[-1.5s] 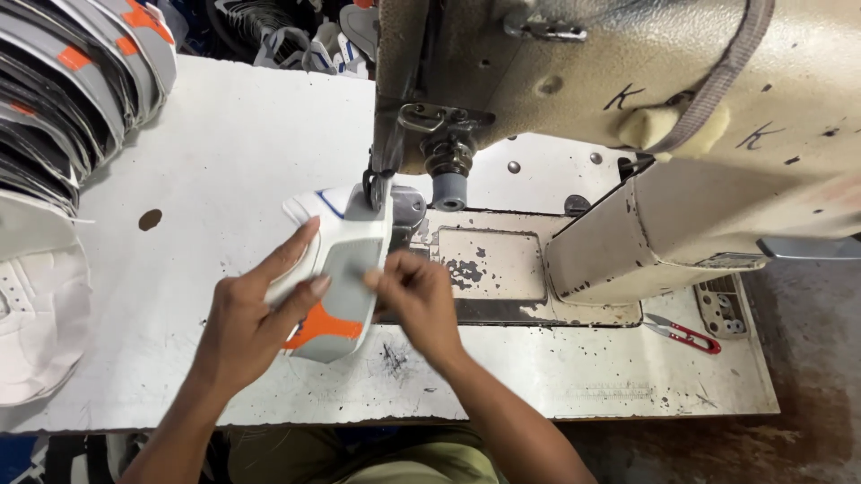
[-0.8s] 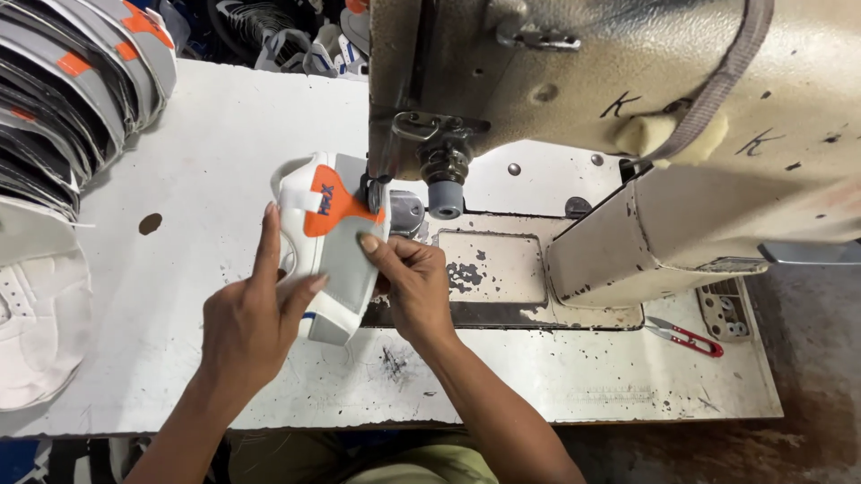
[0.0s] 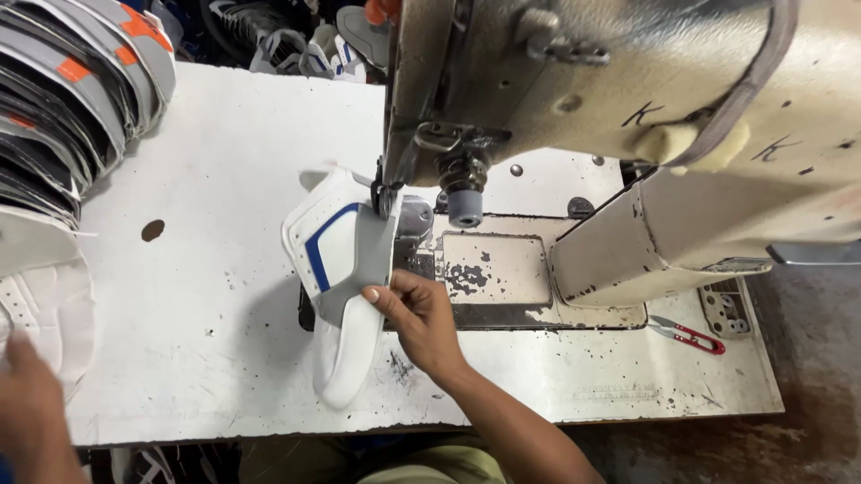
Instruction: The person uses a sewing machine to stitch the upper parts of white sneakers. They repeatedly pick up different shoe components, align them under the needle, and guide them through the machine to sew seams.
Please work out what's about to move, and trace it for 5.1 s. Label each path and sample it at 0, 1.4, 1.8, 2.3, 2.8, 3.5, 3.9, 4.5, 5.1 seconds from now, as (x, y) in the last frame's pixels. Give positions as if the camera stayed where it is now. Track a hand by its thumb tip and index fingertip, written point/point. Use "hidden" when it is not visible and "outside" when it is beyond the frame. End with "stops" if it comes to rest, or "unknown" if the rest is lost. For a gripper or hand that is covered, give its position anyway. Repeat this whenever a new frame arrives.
white and grey sneaker upper with blue stripe: (344, 276) (366, 141) (434, 176) (503, 211) (337, 73) hidden hidden hidden hidden
white and grey sneaker upper with blue stripe: (43, 307) (338, 255) (340, 241) (341, 254) (356, 242) (341, 267) (350, 286) (360, 270) (349, 272)
left hand: (18, 339)/(26, 361) (372, 268)/(342, 214) (366, 250)/(352, 219) (355, 235)/(346, 208) (369, 227)/(367, 192) (347, 236)/(333, 211) (357, 276)/(346, 232) (336, 316)/(268, 231) (341, 249)/(334, 206)
right hand: (370, 296)/(361, 296) (402, 272)/(398, 281) (432, 192)/(445, 183) (528, 230)/(542, 224) (365, 290)/(361, 296) (382, 258)/(375, 260) (383, 257)/(374, 258) (373, 299)/(380, 260) (366, 324)/(364, 333)

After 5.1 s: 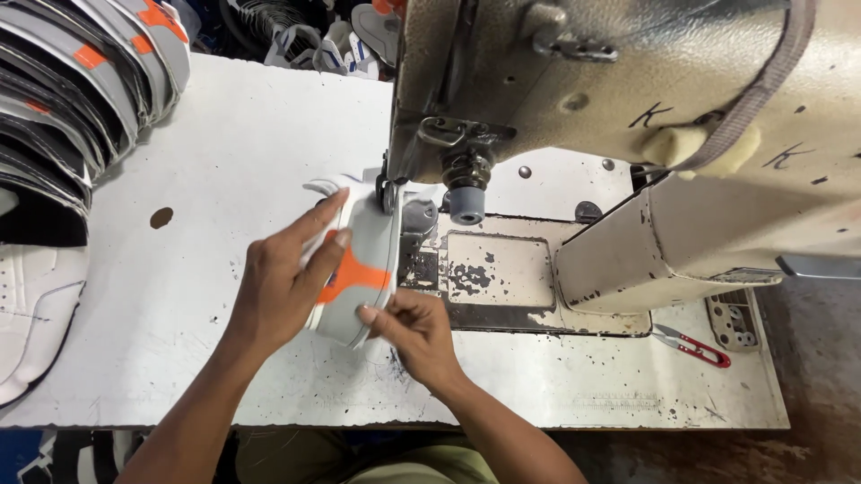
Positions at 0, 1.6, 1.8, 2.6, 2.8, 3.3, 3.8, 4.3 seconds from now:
white and grey sneaker upper with blue stripe: (352, 262) (350, 247) (357, 225) (429, 257) (443, 264) (474, 277) hidden hidden
black and white sneaker upper: (38, 289) hidden hidden (344, 244) (346, 240) (338, 218) (330, 198) (333, 182)
right hand: (368, 315)/(365, 323) (368, 304)/(360, 308) (380, 277)/(375, 292) (404, 245)/(403, 266) (410, 245)/(410, 266) (480, 275)/(480, 262) (358, 289)/(347, 280) (360, 237)/(359, 231)

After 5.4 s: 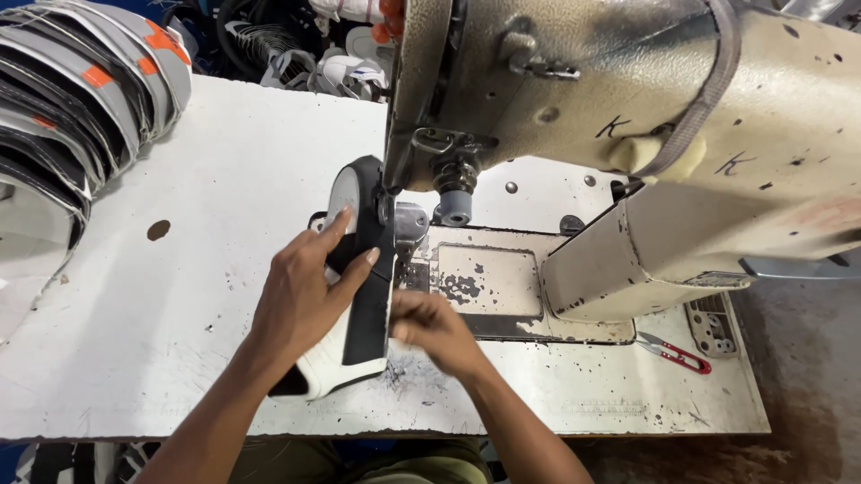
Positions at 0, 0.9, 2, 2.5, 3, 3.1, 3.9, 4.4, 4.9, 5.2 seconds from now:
black and white sneaker upper: (343, 282) (350, 276) (339, 239) (344, 296) (350, 263) (349, 258) (424, 251) (459, 248) (346, 20) (346, 20)
white and grey sneaker upper with blue stripe: (32, 253) (32, 253) (32, 253) (32, 253) (19, 279) (25, 290) (338, 265) (334, 255) (333, 246) (331, 227)
left hand: (370, 257)/(343, 211) (344, 273)/(333, 221) (354, 202)/(290, 168) unknown
right hand: (389, 319)/(381, 306) (372, 325)/(368, 330) (346, 324)/(352, 328) (373, 289)/(386, 318) (380, 291)/(384, 306) (380, 288)/(384, 303) (395, 273)/(393, 293) (450, 302)/(455, 295) (356, 313)/(349, 296) (344, 279)/(341, 278)

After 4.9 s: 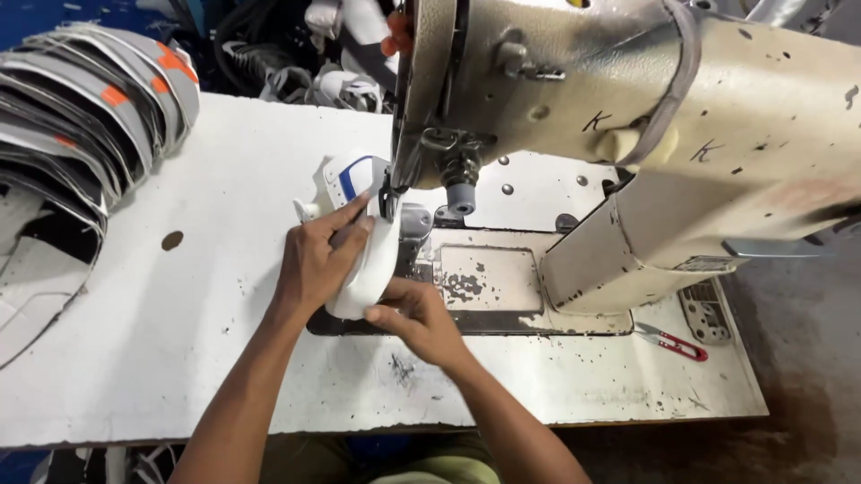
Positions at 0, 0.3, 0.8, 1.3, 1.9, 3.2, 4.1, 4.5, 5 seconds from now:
white and grey sneaker upper with blue stripe: (358, 239) (356, 222) (352, 211) (359, 263) (367, 261) (346, 245) (355, 256) (353, 233) (370, 188)
black and white sneaker upper: (43, 276) (43, 276) (43, 276) (43, 276) (43, 276) (43, 276) (43, 276) (66, 290) (337, 288)
left hand: (368, 225)/(363, 196) (373, 201)/(368, 183) (355, 203)/(346, 204) (355, 274)/(339, 229) (364, 253)/(319, 206) (330, 270)/(302, 218) unknown
right hand: (375, 308)/(367, 293) (363, 276)/(360, 276) (381, 250)/(373, 258) (385, 255)/(379, 252) (379, 305)/(376, 276) (381, 263)/(375, 277) (383, 286)/(371, 290) (377, 276)/(373, 295) (384, 261)/(384, 288)

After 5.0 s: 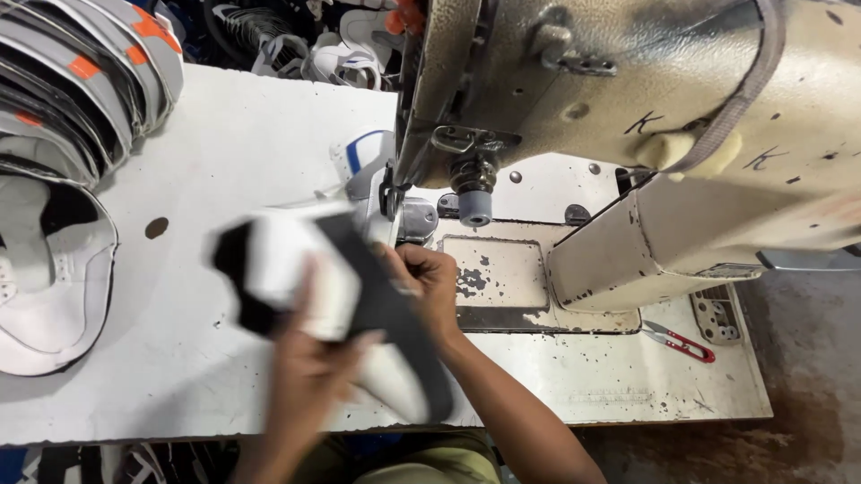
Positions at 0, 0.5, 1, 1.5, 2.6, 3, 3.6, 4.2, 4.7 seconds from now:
white and grey sneaker upper with blue stripe: (370, 181) (399, 186) (420, 189) (358, 43) hidden hidden hidden hidden hidden
black and white sneaker upper: (334, 298) (341, 259) (334, 243) (337, 241) (310, 276) (342, 277) (343, 259) (344, 277) (347, 251)
left hand: (369, 345)/(309, 261) (364, 277)/(344, 239) (351, 245)/(345, 213) (356, 230)/(346, 196) (342, 255)/(325, 221) (364, 275)/(343, 223) (334, 342)/(259, 242) (324, 262)/(307, 215) (326, 303)/(279, 227)
right hand: (386, 253)/(385, 282) (393, 271)/(394, 289) (427, 184)/(435, 188) (434, 279)/(421, 264) (384, 254)/(378, 261) (388, 258)/(379, 259) (369, 303)/(375, 268) (338, 346)/(341, 358) (361, 270)/(348, 279)

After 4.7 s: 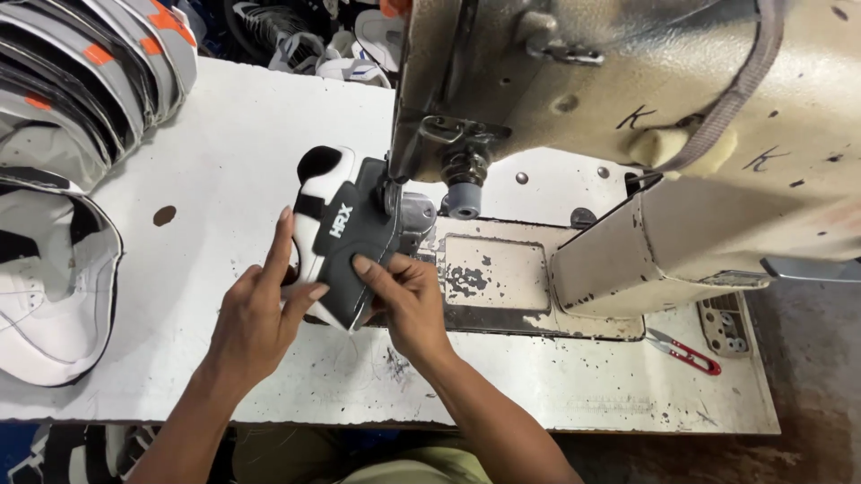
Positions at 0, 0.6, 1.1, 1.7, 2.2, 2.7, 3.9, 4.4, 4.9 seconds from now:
black and white sneaker upper: (343, 239) (335, 223) (341, 277) (351, 225) (367, 145) hidden hidden hidden hidden
black and white sneaker upper: (56, 280) (56, 280) (62, 277) (246, 288) (346, 273) (334, 256) (322, 217) (302, 214) (325, 283)
left hand: (326, 293)/(281, 215) (355, 211)/(286, 149) (72, 331)/(16, 358) (264, 329)/(236, 279) (390, 285)/(362, 227) (367, 260)/(360, 225) (354, 195)/(351, 166) (341, 187)/(331, 173) (363, 266)/(342, 209)
right hand: (362, 261)/(349, 270) (342, 303)/(338, 304) (375, 258)/(376, 286) (378, 252)/(397, 286) (430, 263)/(414, 267) (428, 230)/(424, 249) (354, 272)/(354, 281) (369, 248)/(364, 251) (386, 253)/(379, 255)

